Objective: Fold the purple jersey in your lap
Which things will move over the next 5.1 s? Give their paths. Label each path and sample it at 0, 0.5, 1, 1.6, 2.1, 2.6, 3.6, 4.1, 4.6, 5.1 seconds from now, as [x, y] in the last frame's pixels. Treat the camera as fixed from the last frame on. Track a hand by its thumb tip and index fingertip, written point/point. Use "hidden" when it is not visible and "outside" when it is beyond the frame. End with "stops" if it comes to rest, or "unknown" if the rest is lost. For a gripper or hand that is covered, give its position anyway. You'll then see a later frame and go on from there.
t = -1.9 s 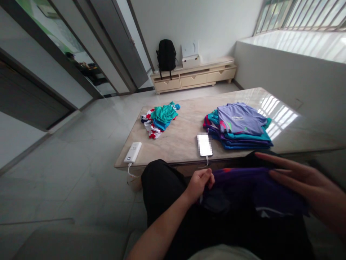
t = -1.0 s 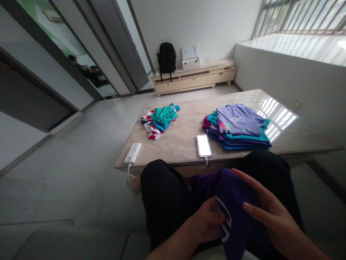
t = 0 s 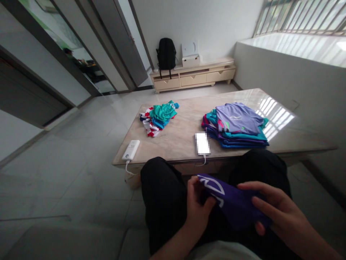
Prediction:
purple jersey: [234, 204] [247, 215] [229, 201] [232, 188] [223, 193] [218, 196] [233, 187] [226, 185] [219, 174] [220, 177]
left hand: [216, 196]/[204, 178] [228, 211]/[221, 181] [212, 190]/[213, 191] [215, 191]/[214, 191] [226, 196]/[229, 195] [220, 195]/[223, 195] [200, 186]/[199, 187] [185, 174]/[188, 166] [182, 161]/[190, 156] [185, 168]/[192, 161]
right hand: [246, 197]/[235, 190] [263, 217]/[253, 218] [241, 204]/[233, 188] [249, 183]/[242, 178] [226, 201]/[217, 188] [222, 201]/[219, 196] [277, 174]/[272, 168] [269, 169]/[268, 168] [260, 164]/[257, 162] [254, 170]/[252, 166]

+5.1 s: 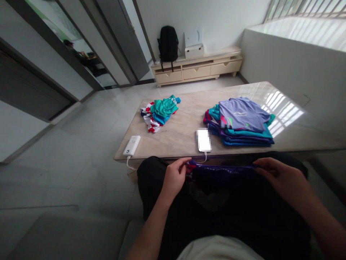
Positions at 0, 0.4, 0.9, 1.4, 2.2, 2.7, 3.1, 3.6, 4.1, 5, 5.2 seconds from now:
purple jersey: [221, 176] [221, 178] [223, 179] [220, 181] [218, 179] [220, 184] [219, 184] [212, 181] [220, 175] [222, 190] [221, 191]
left hand: [184, 166]/[192, 159] [190, 169]/[194, 167] [197, 175]/[197, 173] [217, 176]/[216, 176] [218, 184]/[222, 184] [215, 185]/[221, 185] [215, 185]/[223, 185] [197, 167]/[203, 166] [202, 162]/[206, 160] [212, 180]/[217, 175] [214, 179]/[218, 175]
right hand: [256, 170]/[255, 165] [254, 170]/[253, 167] [257, 171]/[252, 171] [228, 180]/[228, 177] [219, 184]/[220, 169] [219, 189]/[217, 171] [224, 187]/[221, 162] [227, 177]/[225, 176] [232, 176]/[231, 170] [221, 193]/[218, 181] [220, 190]/[218, 185]

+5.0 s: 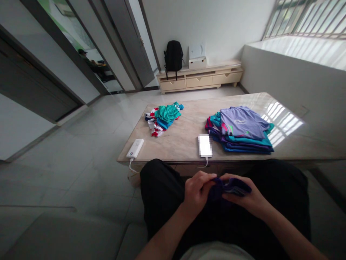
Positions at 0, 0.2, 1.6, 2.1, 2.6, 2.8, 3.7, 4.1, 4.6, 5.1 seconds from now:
purple jersey: [223, 192] [222, 193] [230, 208] [215, 206] [219, 195] [220, 189] [223, 186] [221, 190] stops
right hand: [222, 195]/[218, 184] [220, 192]/[219, 188] [226, 154]/[226, 151] [241, 190]/[226, 198] [240, 184]/[236, 185] [239, 181]/[236, 184] [243, 185]/[243, 181] [246, 188]/[244, 175] [245, 189]/[243, 182] [249, 186]/[247, 185]

